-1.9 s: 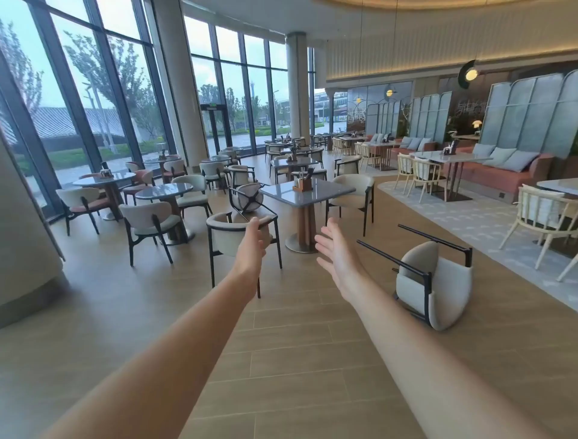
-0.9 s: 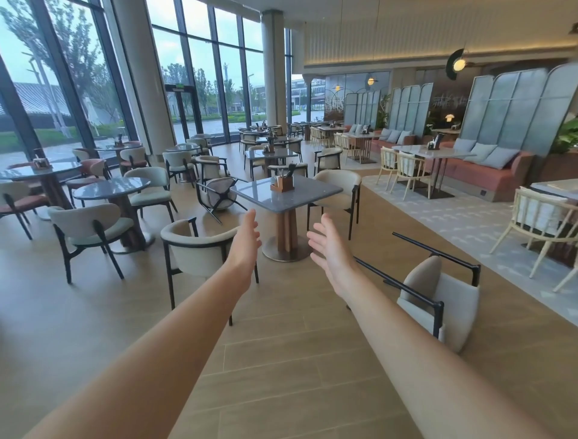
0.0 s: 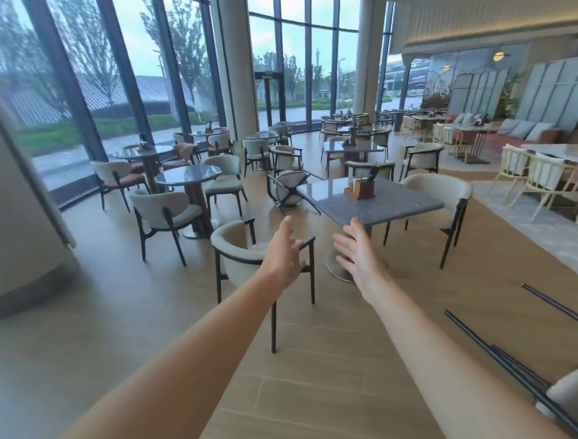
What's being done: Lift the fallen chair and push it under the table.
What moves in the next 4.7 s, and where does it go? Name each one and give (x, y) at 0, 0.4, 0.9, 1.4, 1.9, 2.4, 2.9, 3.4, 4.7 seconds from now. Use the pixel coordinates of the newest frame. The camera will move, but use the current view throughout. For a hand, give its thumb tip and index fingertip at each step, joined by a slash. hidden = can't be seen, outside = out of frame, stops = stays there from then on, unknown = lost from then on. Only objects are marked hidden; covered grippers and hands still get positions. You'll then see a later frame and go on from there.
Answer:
left hand: (290, 222)/(293, 231) (239, 202)/(246, 212) (269, 177)/(275, 188) (318, 159)/(323, 169) (408, 170)/(414, 184) (447, 187)/(453, 201) (515, 198)/(522, 215) outside outside
right hand: (351, 220)/(343, 226) (281, 199)/(278, 205) (302, 174)/(301, 180) (348, 158)/(347, 162) (444, 177)/(450, 186) (480, 195)/(490, 206) outside outside outside

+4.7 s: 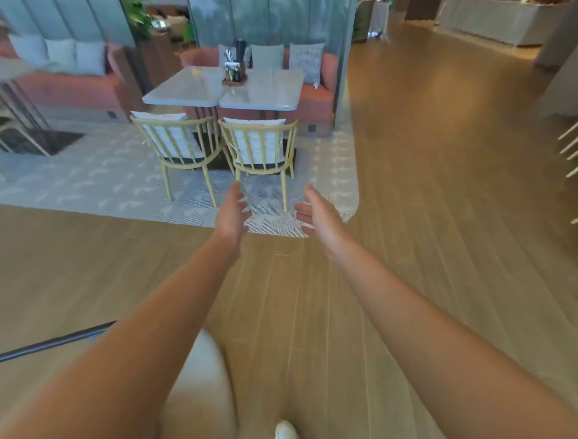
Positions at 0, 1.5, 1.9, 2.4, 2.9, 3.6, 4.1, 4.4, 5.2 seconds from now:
left hand: (238, 183)/(249, 193) (92, 364)/(112, 356) (161, 384)/(174, 379) (222, 412)/(229, 405) (223, 409)/(230, 407) (222, 408)/(229, 407) (221, 409)/(226, 411) (220, 410)/(226, 411) (222, 414)/(222, 412)
right hand: (305, 186)/(296, 195) (123, 297)/(123, 311) (169, 342)/(170, 349) (223, 381)/(226, 384) (224, 395)/(228, 395) (221, 398)/(225, 397) (222, 396)/(226, 394) (219, 393)/(224, 394) (220, 398)/(219, 398)

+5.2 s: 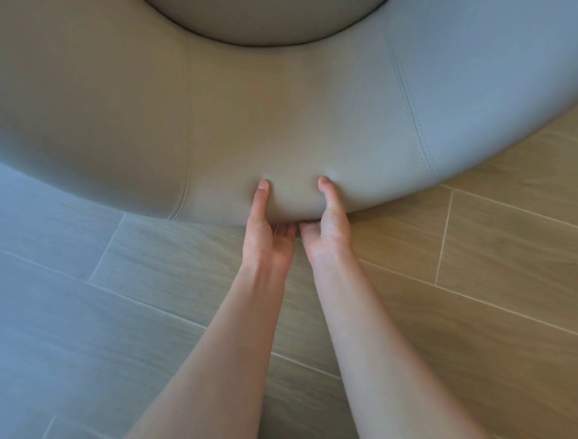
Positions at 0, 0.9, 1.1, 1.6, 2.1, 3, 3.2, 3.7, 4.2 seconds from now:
left hand: (272, 182)/(280, 189) (144, 10)/(206, 75) unknown
right hand: (310, 179)/(313, 183) outside/(311, 76) unknown

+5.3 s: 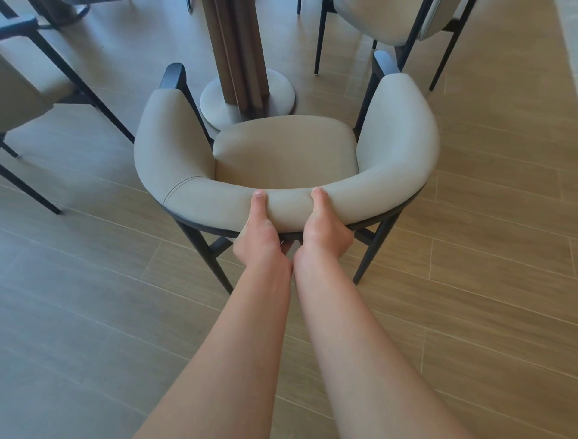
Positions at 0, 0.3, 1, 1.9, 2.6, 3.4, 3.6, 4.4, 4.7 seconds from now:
left hand: (271, 189)/(273, 210) (269, 188)/(272, 209) (269, 187)/(270, 213) (274, 171)/(274, 202) (272, 158)/(282, 198) outside/(179, 32) outside/(165, 9) (173, 48)/(168, 68) (177, 58)/(185, 77)
right hand: (310, 186)/(320, 204) (312, 186)/(322, 203) (315, 189)/(329, 202) (322, 173)/(332, 186) (305, 158)/(327, 173) outside/(184, 5) outside (172, 50)/(179, 72) (173, 50)/(177, 82)

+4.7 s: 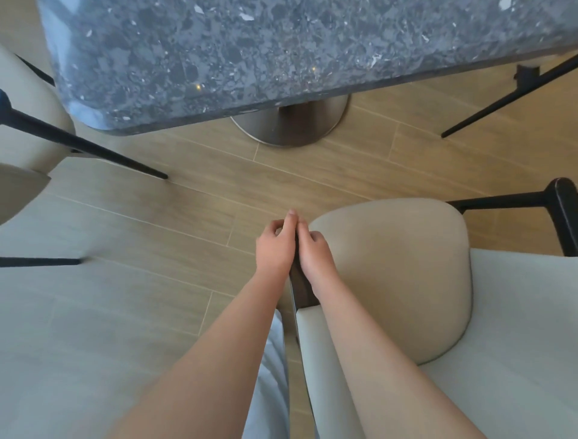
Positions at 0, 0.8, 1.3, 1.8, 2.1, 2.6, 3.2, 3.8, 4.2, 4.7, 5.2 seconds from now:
left hand: (293, 212)/(296, 226) (294, 213)/(306, 230) (293, 215)/(307, 231) (291, 215)/(306, 231) (292, 215)/(307, 231) (291, 215)/(307, 231) (292, 215)/(306, 236) (292, 214)/(307, 236) (279, 209)/(292, 232) (277, 214)/(280, 229) (257, 175)/(268, 177)
right hand: (294, 214)/(288, 240) (298, 218)/(282, 228) (299, 217)/(284, 234) (300, 217)/(283, 236) (300, 217)/(283, 234) (300, 218)/(283, 233) (299, 217)/(283, 234) (299, 216)/(284, 233) (284, 211)/(272, 225) (280, 220)/(278, 234) (385, 180)/(338, 198)

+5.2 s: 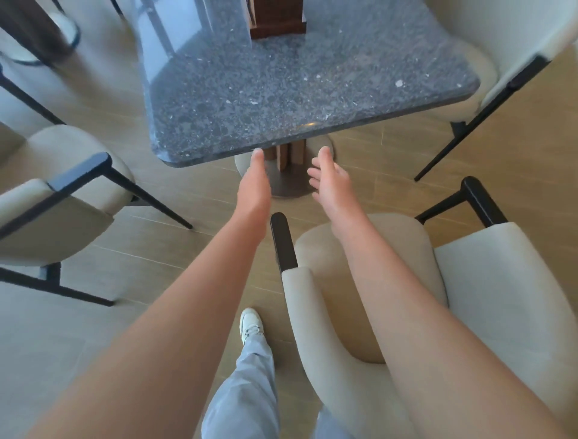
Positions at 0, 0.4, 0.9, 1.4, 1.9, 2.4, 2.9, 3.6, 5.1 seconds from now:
left hand: (260, 150)/(267, 165) outside unknown
right hand: (320, 148)/(304, 168) outside unknown

